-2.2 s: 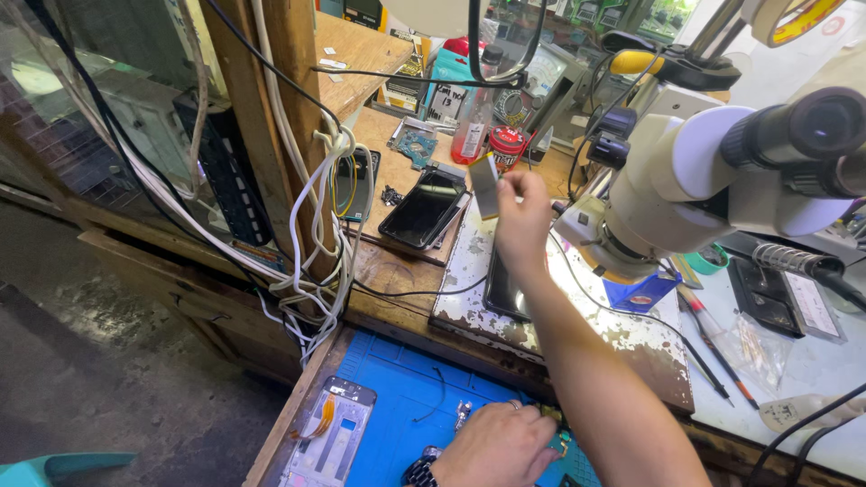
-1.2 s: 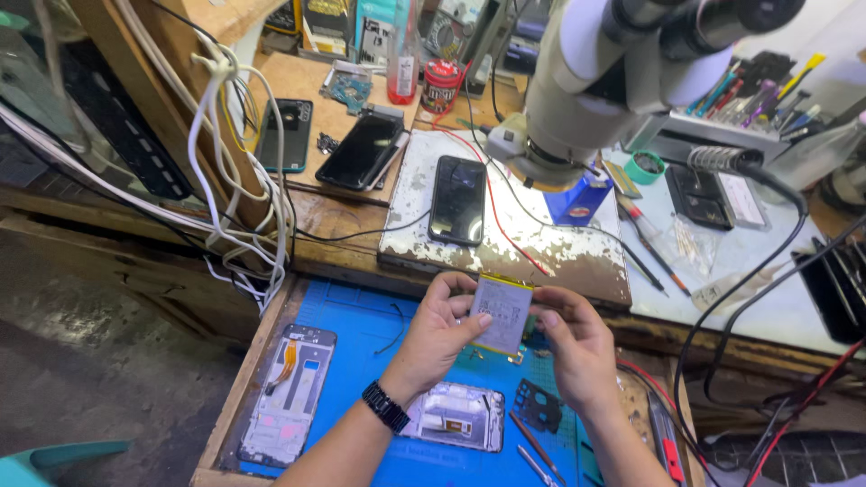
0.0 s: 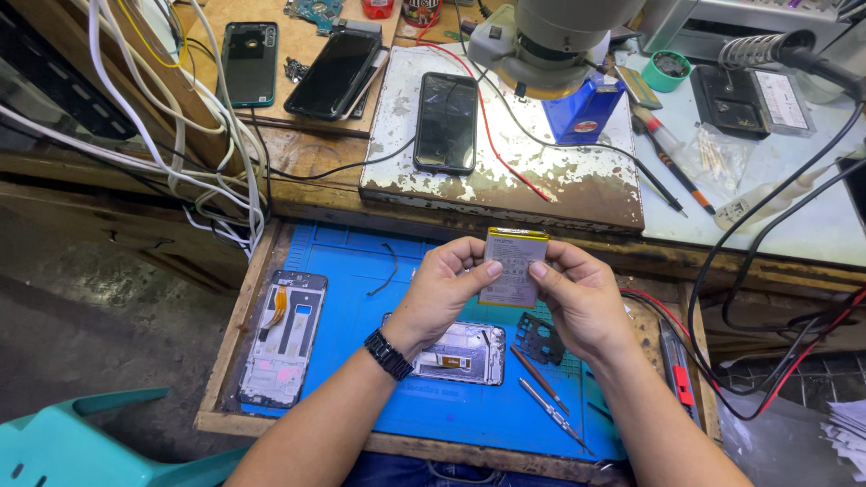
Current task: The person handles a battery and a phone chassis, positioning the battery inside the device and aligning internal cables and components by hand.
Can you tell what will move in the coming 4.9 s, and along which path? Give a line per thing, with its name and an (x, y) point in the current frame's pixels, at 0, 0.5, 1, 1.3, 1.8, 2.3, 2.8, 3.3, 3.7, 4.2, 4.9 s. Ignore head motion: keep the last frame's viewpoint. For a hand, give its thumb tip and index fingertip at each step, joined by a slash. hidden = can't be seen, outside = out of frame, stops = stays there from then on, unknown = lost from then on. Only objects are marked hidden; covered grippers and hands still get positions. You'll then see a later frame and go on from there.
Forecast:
silver phone battery with yellow edges: (511, 266) (521, 261) (525, 273) (518, 279) (516, 282) (514, 286) (514, 294) (509, 277) (596, 244) (597, 202) (603, 198)
left hand: (497, 266)/(504, 259) (506, 267)/(509, 261) (515, 278)/(520, 264) (506, 268)/(514, 261) (500, 262)/(511, 263) (498, 257)/(510, 263) (506, 268)/(517, 264) (492, 254)/(504, 252) (453, 263)/(450, 250) (401, 384)/(401, 305) (417, 387)/(426, 330)
right hand: (537, 267)/(527, 248) (551, 258)/(559, 235) (568, 247)/(565, 238) (561, 251)/(558, 243) (553, 262)/(555, 247) (535, 275)/(534, 270) (540, 271)/(534, 269) (525, 273)/(522, 265) (620, 224)/(635, 208) (595, 212)/(635, 180) (503, 336)/(492, 308)

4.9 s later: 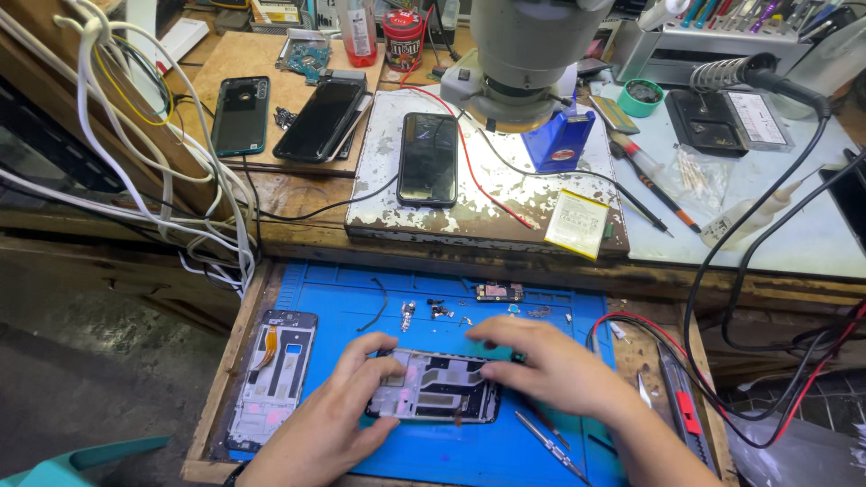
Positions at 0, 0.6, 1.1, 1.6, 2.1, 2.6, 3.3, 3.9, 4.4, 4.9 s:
open phone chassis with black battery bay: (432, 387) (447, 335) (448, 354) (450, 363) (458, 364) (458, 362) (456, 359) (455, 361) (446, 363) (454, 368)
small phone motherboard with copper shield: (498, 291) (498, 291) (493, 290) (484, 288) (485, 288) (457, 309) (458, 313) (455, 315) (448, 314) (457, 319)
left hand: (399, 424)/(407, 364) (426, 322)/(431, 298) (433, 330)/(437, 306) (438, 339)/(441, 312) (443, 342)/(444, 311) (441, 341)/(442, 311) (441, 338)/(442, 310) (440, 341)/(443, 311) (427, 330)/(431, 313) (436, 334)/(439, 317)
right hand: (486, 366)/(474, 338) (479, 349)/(473, 347) (500, 312)/(499, 292) (496, 312)/(490, 296) (506, 302)/(510, 291) (467, 339)/(460, 317) (469, 344)/(463, 318) (469, 349)/(460, 319) (477, 331)/(478, 296) (486, 317)/(479, 306)

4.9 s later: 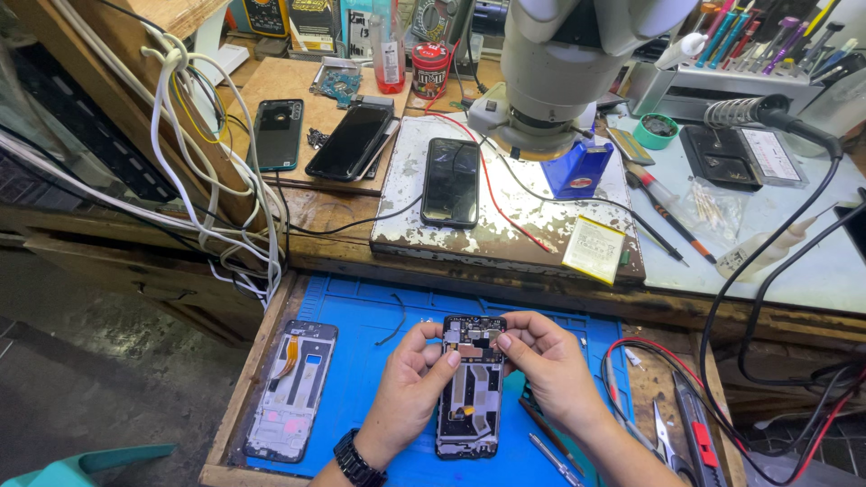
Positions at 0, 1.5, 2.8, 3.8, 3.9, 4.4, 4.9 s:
left hand: (456, 352)/(460, 336) (479, 384)/(463, 309) (478, 379)/(468, 316) (476, 377)/(468, 318) stops
right hand: (504, 338)/(497, 327) (503, 338)/(505, 304) (482, 357)/(494, 308) (482, 357)/(493, 308) (483, 357)/(493, 309) stops

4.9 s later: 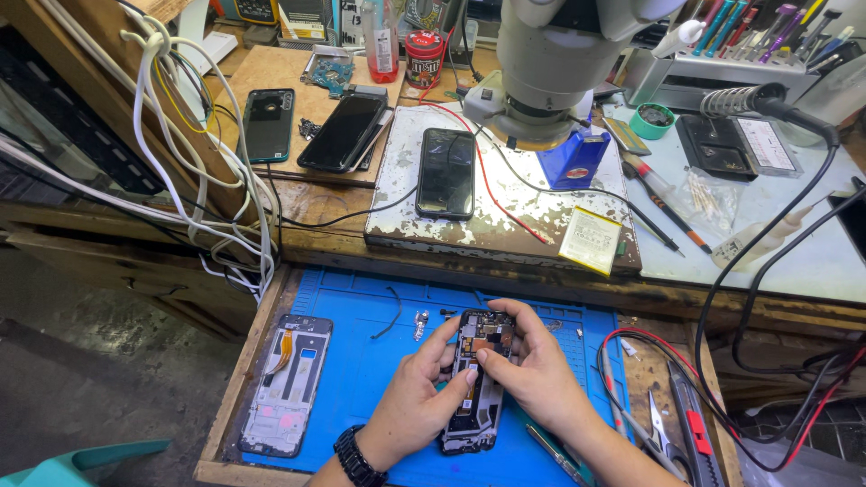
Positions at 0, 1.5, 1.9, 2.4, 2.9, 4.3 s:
left hand: (473, 374)/(470, 314) (473, 373)/(468, 318) (459, 352)/(466, 337) (458, 351)/(462, 331) (449, 347)/(449, 324) (470, 364)/(451, 345)
right hand: (481, 354)/(488, 308) (478, 355)/(487, 310) (472, 363)/(479, 313) (488, 350)/(481, 315) (499, 335)/(500, 309) (497, 343)/(499, 304)

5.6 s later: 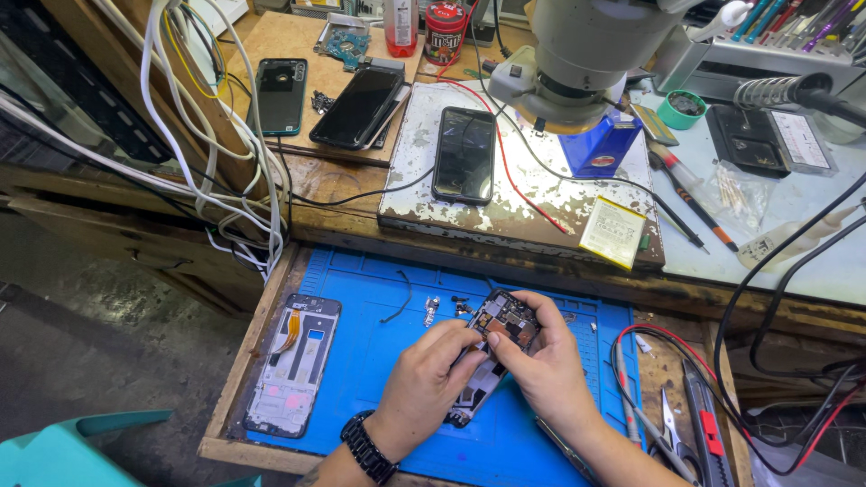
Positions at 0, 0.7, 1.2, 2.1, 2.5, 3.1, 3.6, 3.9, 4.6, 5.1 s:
silver phone battery with yellow edges: (613, 231) (613, 231) (613, 231) (613, 231) (611, 233) (585, 252) (465, 345) (464, 345) (462, 346) (470, 343)
open phone chassis with black battery bay: (484, 358) (486, 360) (486, 360) (468, 376) (463, 352) (450, 354) (446, 328) (447, 328) (447, 330) (458, 327)
small phone motherboard with copper shield: (507, 319) (510, 322) (511, 323) (485, 328) (459, 300) (438, 306) (421, 289) (422, 289) (425, 289) (437, 285)
left hand: (482, 360)/(474, 340) (486, 366)/(476, 331) (487, 364)/(477, 336) (472, 342)/(470, 322) (450, 319)/(448, 301) (441, 313)/(430, 301) (415, 300)/(413, 288) (416, 302)/(418, 291) (416, 303)/(418, 292) (446, 320)/(433, 287)
right hand: (493, 336)/(506, 298) (497, 337)/(512, 303) (499, 339)/(511, 307) (489, 344)/(486, 307) (609, 272)/(636, 242) (598, 277)/(623, 241) (495, 353)/(483, 323) (495, 350)/(485, 321) (485, 353)/(484, 321) (491, 346)/(488, 310)

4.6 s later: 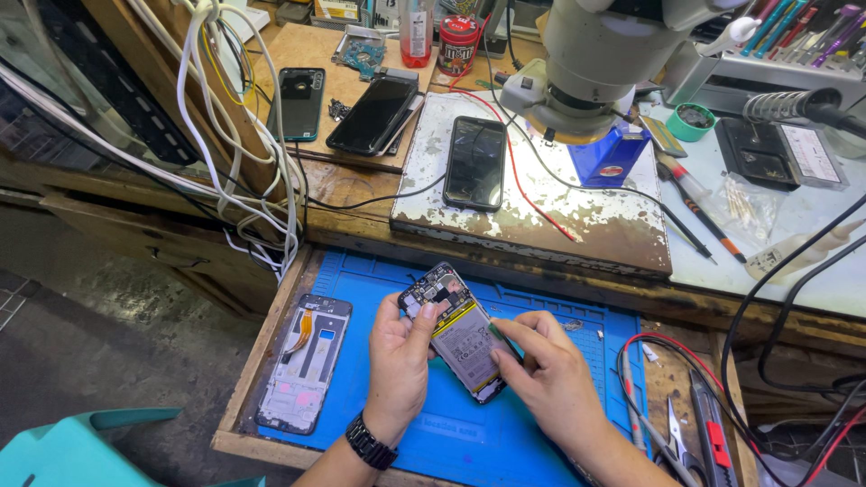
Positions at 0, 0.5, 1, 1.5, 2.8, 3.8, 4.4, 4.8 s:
silver phone battery with yellow edges: (472, 349) (479, 347) (488, 367) (487, 377) (488, 382) (487, 380) (489, 383) (486, 388)
open phone chassis with black battery bay: (457, 333) (468, 331) (483, 349) (485, 359) (487, 363) (486, 362) (488, 364) (486, 369)
small phone motherboard with copper shield: (437, 292) (448, 289) (474, 307) (484, 316) (487, 319) stops
left hand: (428, 305)/(430, 295) (457, 323)/(445, 291) (475, 348)/(454, 287) (480, 356)/(491, 312) (482, 363)/(492, 317) (481, 361)/(490, 314) (482, 363)/(493, 318) (480, 366)/(494, 322)
right hand: (495, 356)/(494, 325) (500, 350)/(498, 315) (529, 322)/(508, 321) (513, 334)/(499, 322) (510, 339)/(499, 327) (512, 337)/(498, 326) (508, 340)/(503, 332) (513, 335)/(505, 328)

